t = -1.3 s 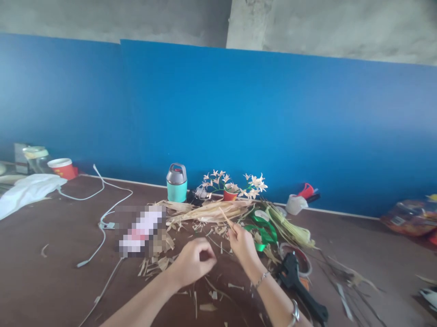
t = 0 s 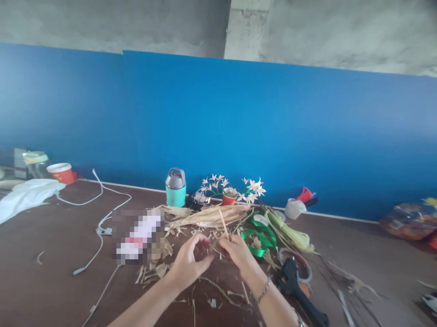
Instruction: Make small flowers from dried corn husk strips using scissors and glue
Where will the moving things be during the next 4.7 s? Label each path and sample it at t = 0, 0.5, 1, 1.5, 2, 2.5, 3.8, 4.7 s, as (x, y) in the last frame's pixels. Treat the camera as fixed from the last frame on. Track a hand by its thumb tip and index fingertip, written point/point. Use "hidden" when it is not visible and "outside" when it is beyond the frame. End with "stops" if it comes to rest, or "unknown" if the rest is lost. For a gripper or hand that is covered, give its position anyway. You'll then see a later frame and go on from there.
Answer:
thin wooden stick: (227, 236) (220, 234) (212, 246) (215, 239) (211, 247) hidden (212, 248) (218, 234)
small corn husk flower: (214, 244) (202, 235) (197, 234) (203, 229) (197, 234) (197, 236) (197, 234) (208, 243)
left hand: (210, 255)/(210, 247) (203, 239)/(205, 244) (201, 239)/(200, 247) (201, 237)/(201, 243) (201, 240)/(202, 245) (200, 243)/(201, 250) (202, 242)/(202, 249) (208, 246)/(210, 253)
right hand: (219, 243)/(220, 248) (219, 231)/(212, 235) (211, 250)/(200, 236) (217, 241)/(212, 227) (214, 257)/(198, 236) (219, 262)/(200, 238) (211, 254)/(199, 236) (215, 242)/(215, 247)

